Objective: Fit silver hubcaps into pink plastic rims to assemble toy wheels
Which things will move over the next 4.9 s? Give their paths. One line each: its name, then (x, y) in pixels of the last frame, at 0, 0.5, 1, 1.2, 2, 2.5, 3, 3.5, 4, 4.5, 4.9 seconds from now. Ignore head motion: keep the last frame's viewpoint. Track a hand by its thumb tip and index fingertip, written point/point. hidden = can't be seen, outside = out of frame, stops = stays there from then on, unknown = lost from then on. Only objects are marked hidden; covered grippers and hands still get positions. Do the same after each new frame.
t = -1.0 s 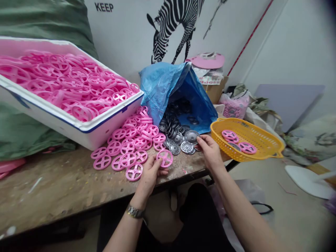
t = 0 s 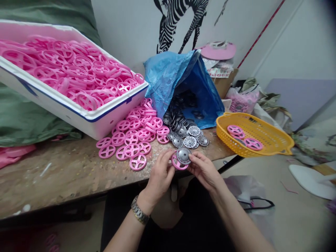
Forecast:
pink plastic rim: (180, 161) (179, 160) (185, 164) (186, 165) (183, 164) (259, 133) (242, 133) stops
silver hubcap: (183, 156) (182, 162) (186, 166) (186, 170) (184, 166) (256, 134) (244, 132) stops
gray cross-shaped plastic sprue: hidden hidden hidden hidden hidden hidden hidden (177, 122) (199, 185) hidden hidden
left hand: (174, 164)/(176, 152) (182, 163)/(180, 160) (185, 169)/(186, 163) (185, 166)/(188, 167) (184, 168)/(186, 161) (167, 156)/(168, 151) (166, 158)/(169, 153) (166, 158)/(169, 153) (168, 158)/(169, 153) stops
right hand: (189, 155)/(191, 157) (185, 162)/(189, 166) (188, 163)/(186, 161) (187, 166)/(186, 165) (186, 166)/(183, 163) (269, 132)/(251, 130) (171, 131)/(174, 133) (182, 129)/(180, 132) (207, 194)/(210, 198) (192, 183)/(190, 184) (189, 144)/(192, 136)

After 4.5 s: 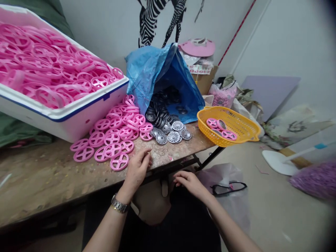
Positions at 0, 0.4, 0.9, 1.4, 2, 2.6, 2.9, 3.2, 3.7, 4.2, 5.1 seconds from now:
silver hubcap: (174, 137) (174, 137) (171, 142) (163, 173) (175, 163) (178, 156) (176, 152) (170, 156) (165, 167) (170, 175) (195, 149)
pink plastic rim: (146, 127) (146, 127) (146, 127) (146, 127) (146, 127) (151, 132) (164, 153) (166, 160) (166, 164) (171, 170) (196, 147)
left hand: (150, 154)/(152, 151) (151, 155)/(152, 151) (150, 156)/(152, 151) (160, 171)/(158, 166) (144, 145)/(148, 138) (144, 140)/(147, 139) (155, 160)/(161, 155) (159, 167)/(157, 153) (164, 168)/(165, 164) (167, 170)/(170, 173) (173, 164)/(172, 151)
right hand: (176, 178)/(174, 178) (172, 140)/(175, 132) (174, 138)/(174, 138) (173, 174)/(165, 177) (176, 164)/(175, 163) (179, 157)/(177, 158) (176, 152)/(175, 151) (170, 155)/(174, 155) (168, 165)/(166, 158) (171, 169)/(170, 171) (196, 150)/(195, 145)

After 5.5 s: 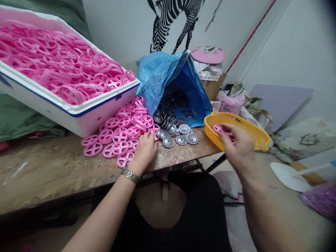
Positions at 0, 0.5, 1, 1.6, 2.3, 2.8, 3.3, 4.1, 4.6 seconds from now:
pink plastic rim: (153, 136) (152, 135) (153, 138) (161, 151) (168, 161) (171, 169) (170, 172) (253, 140) (244, 144)
silver hubcap: (168, 142) (167, 141) (173, 146) (170, 151) (169, 162) (171, 173) (171, 173) (256, 140) hidden
pink plastic rim: (125, 160) (125, 160) (125, 160) (125, 160) (125, 160) (125, 160) (125, 160) (125, 159) (148, 162)
left hand: (156, 141)/(155, 137) (160, 142)/(154, 133) (156, 140)/(154, 141) (165, 152)/(164, 155) (167, 162)/(170, 160) (169, 166)/(170, 173) (170, 175)/(175, 165) (132, 164)/(129, 160) (150, 168)/(152, 164)
right hand: (219, 131)/(218, 124) (164, 143)/(169, 138) (174, 145)/(172, 140) (170, 151)/(173, 152) (170, 160)/(170, 154) (172, 170)/(172, 171) (175, 165)/(174, 170) (245, 134)/(229, 132) (167, 140)/(168, 137)

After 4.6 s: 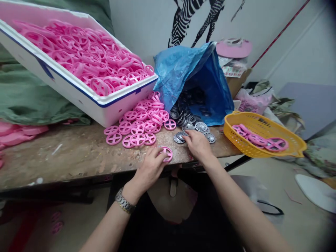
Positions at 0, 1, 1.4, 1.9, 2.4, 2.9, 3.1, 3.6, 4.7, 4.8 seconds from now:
pink plastic rim: (165, 154) (172, 154) (177, 156) (179, 162) (179, 161) (180, 161) (183, 164) (181, 163) (271, 131) (295, 132)
silver hubcap: (182, 136) (180, 150) (191, 149) (184, 159) (182, 162) (181, 167) (184, 170) (183, 166) (275, 132) (302, 132)
left hand: (166, 160)/(168, 157) (175, 161)/(171, 143) (174, 154)/(175, 150) (176, 156)/(183, 159) (179, 158)/(182, 159) (180, 162)/(183, 159) (184, 167)/(186, 164) (183, 169)/(183, 157) (178, 150)/(179, 142) (173, 143)/(175, 137)
right hand: (183, 135)/(184, 132) (181, 146)/(184, 149) (193, 147)/(190, 150) (183, 162)/(184, 155) (183, 165)/(179, 154) (185, 164)/(183, 161) (186, 165)/(185, 165) (185, 162)/(184, 161) (270, 136)/(264, 136) (296, 134)/(276, 132)

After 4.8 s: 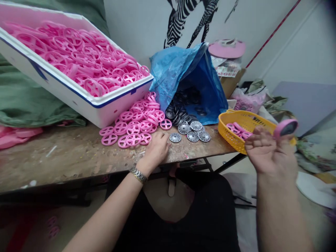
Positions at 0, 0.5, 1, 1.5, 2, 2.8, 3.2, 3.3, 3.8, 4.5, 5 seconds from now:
pink plastic rim: (286, 130) (255, 130) stops
pink plastic rim: (166, 125) (167, 126) (164, 137) (165, 139) (168, 147) (181, 164) (180, 189) (177, 198) (175, 210) (179, 199) (192, 188)
silver hubcap: (175, 138) (175, 137) (176, 138) (179, 138) (184, 142) (180, 167) (178, 190) (177, 197) (175, 206) (177, 196) (190, 185)
left hand: (169, 143)/(171, 136) (164, 133)/(165, 132) (167, 145)/(164, 134) (170, 140)/(166, 133) (165, 143)/(170, 143) (180, 160)/(182, 161) (178, 178)/(179, 182) (177, 183)/(177, 189) (176, 202)/(176, 199) (179, 200)/(176, 186) (186, 193)/(181, 172)
right hand: (284, 131)/(266, 130) (176, 143)/(174, 137) (174, 140)/(177, 134) (177, 141)/(180, 133) (186, 140)/(189, 142) (182, 163)/(184, 160) (179, 184)/(180, 181) (176, 191)/(178, 185) (178, 193)/(177, 195) (178, 198)/(177, 194) (193, 187)/(191, 183)

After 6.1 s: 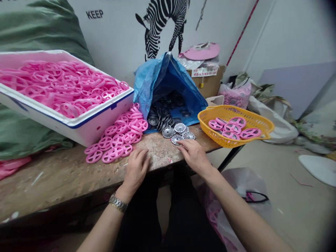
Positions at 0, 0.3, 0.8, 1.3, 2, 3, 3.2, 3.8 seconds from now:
silver hubcap: (177, 139) (177, 139) (177, 139) (175, 141) (177, 141) (159, 157) (158, 161) (161, 169)
pink plastic rim: hidden hidden hidden hidden (134, 137) (153, 158) (156, 160) (161, 166)
left hand: (148, 157)/(149, 151) (149, 157)/(148, 151) (147, 158)/(147, 150) (138, 144)/(140, 135) (136, 137)/(139, 138) (152, 158)/(154, 154) (157, 162)/(159, 158) (159, 168)/(163, 166)
right hand: (179, 146)/(175, 144) (177, 142)/(175, 138) (174, 142)/(176, 138) (173, 143)/(176, 137) (175, 141)/(178, 135) (159, 154)/(164, 154) (159, 157)/(164, 153) (162, 164)/(163, 164)

